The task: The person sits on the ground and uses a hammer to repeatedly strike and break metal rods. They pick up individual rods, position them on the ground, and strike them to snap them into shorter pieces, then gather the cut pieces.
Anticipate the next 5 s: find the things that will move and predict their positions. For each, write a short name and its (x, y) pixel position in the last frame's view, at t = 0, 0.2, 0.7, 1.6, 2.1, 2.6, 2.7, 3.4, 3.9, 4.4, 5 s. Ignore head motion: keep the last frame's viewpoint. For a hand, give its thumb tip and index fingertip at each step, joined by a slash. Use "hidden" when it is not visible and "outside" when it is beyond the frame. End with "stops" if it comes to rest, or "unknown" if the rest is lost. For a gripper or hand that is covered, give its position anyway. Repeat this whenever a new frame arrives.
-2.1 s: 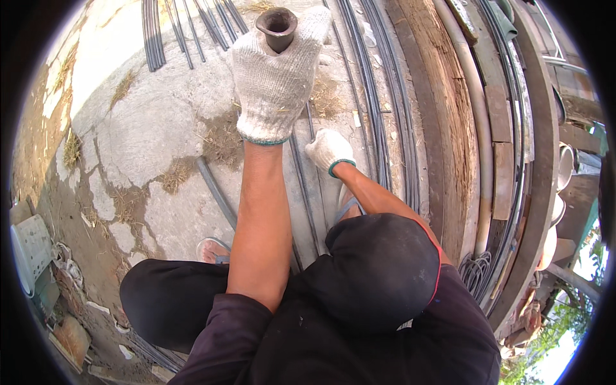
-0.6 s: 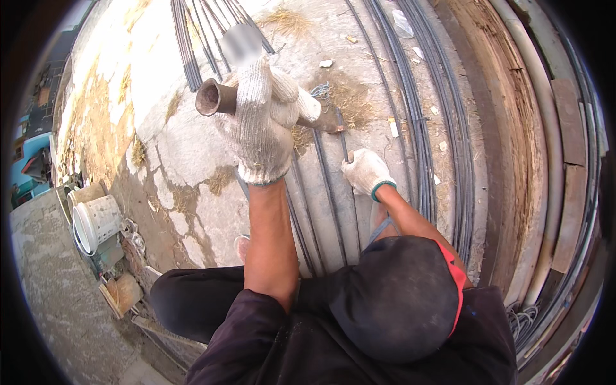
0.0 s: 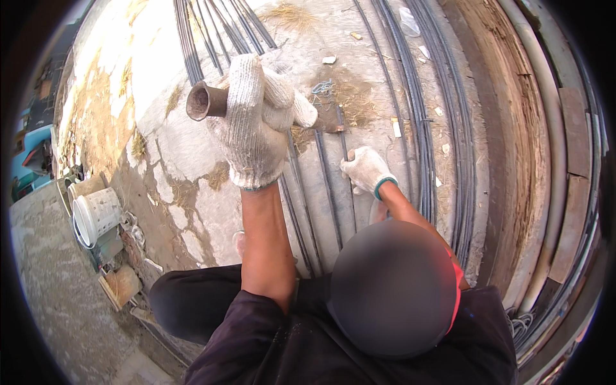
rusty pipe-handled rebar bending tool: (218, 102) (235, 88) (238, 77) (256, 54) (261, 44) (248, 65) (255, 65) (254, 48) (253, 59) (322, 102) (310, 110)
steel rebar rod: (351, 202) (354, 203) (352, 204) (353, 206) (353, 203) (352, 201) (352, 201) (352, 203) (353, 205) (352, 207) (346, 159)
left hand: (281, 82)/(252, 59) (294, 75)/(251, 42) (271, 48)/(278, 59) (276, 26)/(288, 35) (298, 3)/(314, 28) (280, 52)/(276, 27) (286, 54)/(280, 30) (280, 34)/(293, 35) (279, 34)/(290, 38) (294, 1)/(307, 21) outside/(273, 2)
right hand: (343, 163)/(345, 169) (345, 167)/(349, 168) (341, 165)/(344, 169) (342, 164)/(345, 169) (342, 164)/(346, 166) (341, 164)/(346, 170) (342, 165)/(346, 171) (342, 163)/(344, 169) (341, 163)/(344, 169) (343, 163)/(350, 164) (388, 159)/(399, 152)

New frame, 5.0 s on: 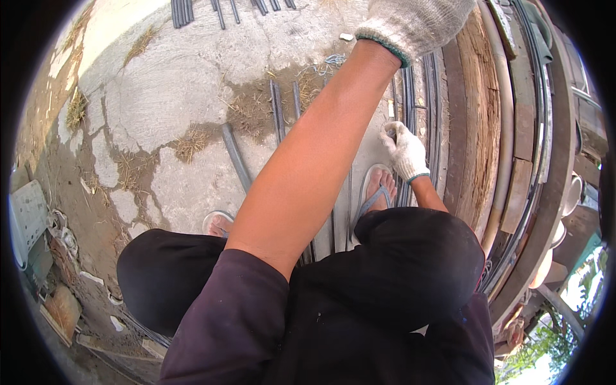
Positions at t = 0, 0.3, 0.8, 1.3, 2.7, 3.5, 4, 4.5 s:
rusty pipe-handled rebar bending tool: (428, 81) (427, 83) (425, 86) (466, 62) (456, 24) (443, 100) (445, 110) (446, 120)
grey metal lever pipe: hidden (444, 185) (402, 66) (334, 32) (326, 20) hidden hidden (432, 118)
left hand: outside/(460, 6) outside outside outside (479, 3)/(467, 8) (485, 5)/(464, 9) (502, 28)/(480, 33) (513, 54)/(490, 37)
right hand: (383, 135)/(389, 129) (453, 99)/(458, 99) outside outside outside outside outside (532, 164)/(514, 155)

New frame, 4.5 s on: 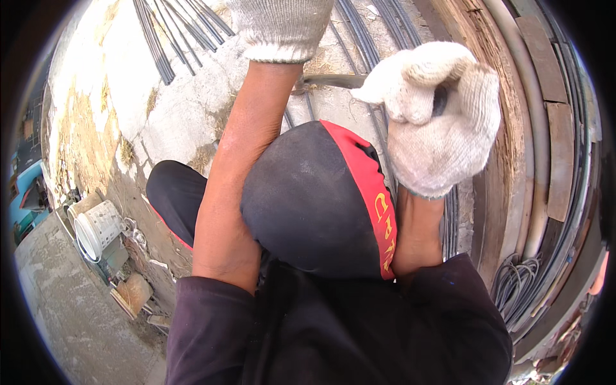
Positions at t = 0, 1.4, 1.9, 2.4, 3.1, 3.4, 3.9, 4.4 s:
rusty pipe-handled rebar bending tool: (299, 87) (283, 66) (291, 60) (259, 102) (117, 127) (141, 172) (164, 143) (128, 121)
grey metal lever pipe: (345, 82) (352, 107) (364, 103) (490, 136) (432, 138) (416, 111) stops
steel rebar rod: (311, 108) (311, 108) (311, 108) (311, 108) (311, 108) (311, 108) (325, 136) (338, 130)
left hand: outside outside outside (262, 85)/(278, 87) (102, 122)/(120, 120) (91, 134)/(109, 138) (118, 103)/(135, 102) (119, 110)/(133, 100)
right hand: (477, 80)/(425, 77) (369, 172)/(374, 179) (385, 173)/(394, 180) (456, 225)/(466, 223) (407, 255)/(417, 245) (401, 220)/(415, 211) (353, 164)/(363, 153) (367, 153)/(377, 152)

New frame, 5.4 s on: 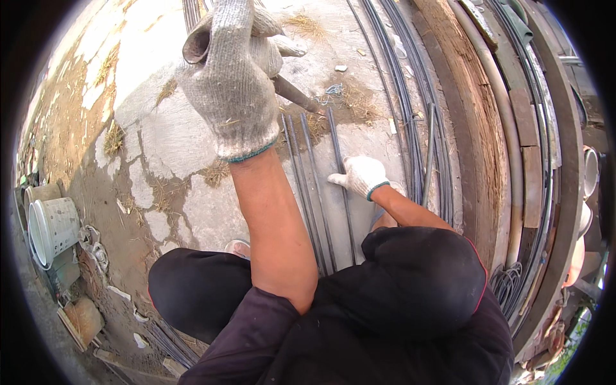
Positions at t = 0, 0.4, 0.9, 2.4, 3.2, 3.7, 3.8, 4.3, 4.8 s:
rusty pipe-handled rebar bending tool: (283, 89) (344, 76) (420, 88) (401, 82) (405, 79) (408, 78) (405, 73) (418, 75) (369, 33)
steel rebar rod: (345, 188) (367, 178) (358, 175) (364, 176) (362, 178) (363, 176) (364, 176) (366, 176) (367, 172)
left hand: outside/(254, 28) (301, 10)/(310, 26) (388, 20)/(392, 57) (382, 16)/(386, 44) (383, 20)/(386, 45) (399, 10)/(396, 30) (397, 7)/(395, 27) (407, 16)/(403, 32) (387, 44)/(394, 24)
right hand: (342, 172)/(353, 170) (359, 171)/(366, 177) (350, 174)/(355, 178) (352, 162)/(356, 164) (345, 165)/(350, 165) stops

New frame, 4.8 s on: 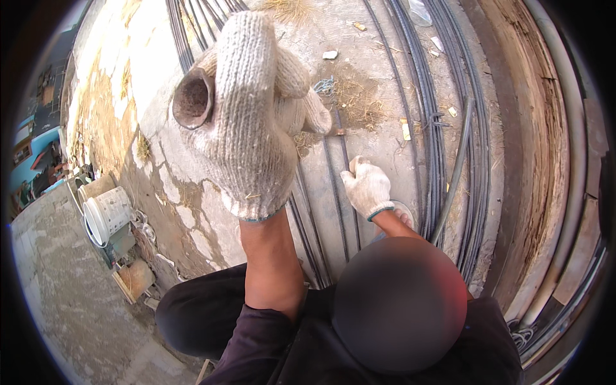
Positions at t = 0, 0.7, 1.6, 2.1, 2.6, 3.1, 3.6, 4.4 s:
rusty pipe-handled rebar bending tool: (195, 99) (216, 36) (284, 140) (218, 52) (275, 105) (276, 96) (297, 79) (303, 103)
grey metal lever pipe: (458, 171) (458, 171) (458, 171) (459, 175) (482, 110) (324, 53) stops
steel rebar rod: (351, 197) (349, 193) (347, 165) stops
left hand: (274, 65)/(253, 32) (253, 2)/(268, 9) outside/(296, 17) (246, 8)/(261, 27) (200, 38)/(162, 33) (205, 96)/(153, 85) (237, 78)/(179, 44) (262, 52)/(244, 27)
right hand: (345, 172)/(354, 169) (343, 170)/(356, 169) (359, 163)/(371, 159) (465, 133)/(475, 137) unknown

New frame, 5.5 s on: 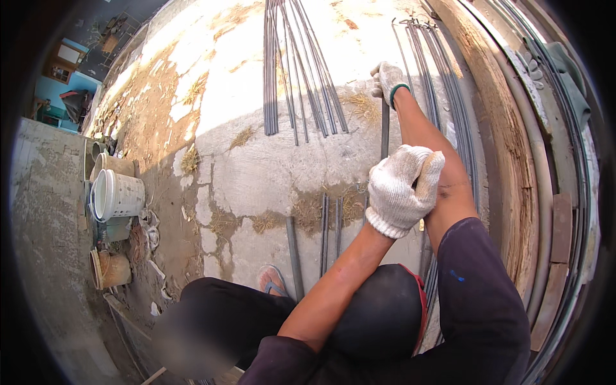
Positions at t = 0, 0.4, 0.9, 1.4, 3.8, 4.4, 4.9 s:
rusty pipe-handled rebar bending tool: (416, 181) (400, 200) (382, 219) (394, 214) (403, 221) (395, 210) (388, 200)
grey metal lever pipe: (385, 130) (387, 124) (398, 142) (405, 156) (448, 326) (428, 267) (400, 242)
left hand: (437, 157)/(434, 156) (422, 148)/(418, 151) (433, 133)/(431, 136) (412, 116)/(416, 127) (466, 142)/(454, 122) (452, 174)/(446, 167) (376, 211)/(374, 217)
right hand: (380, 67)/(375, 72) (393, 69)/(386, 74) (394, 59)/(393, 64) (395, 79)/(396, 73) (453, 302)/(445, 285) (424, 311)/(422, 309) (361, 302)/(367, 312)

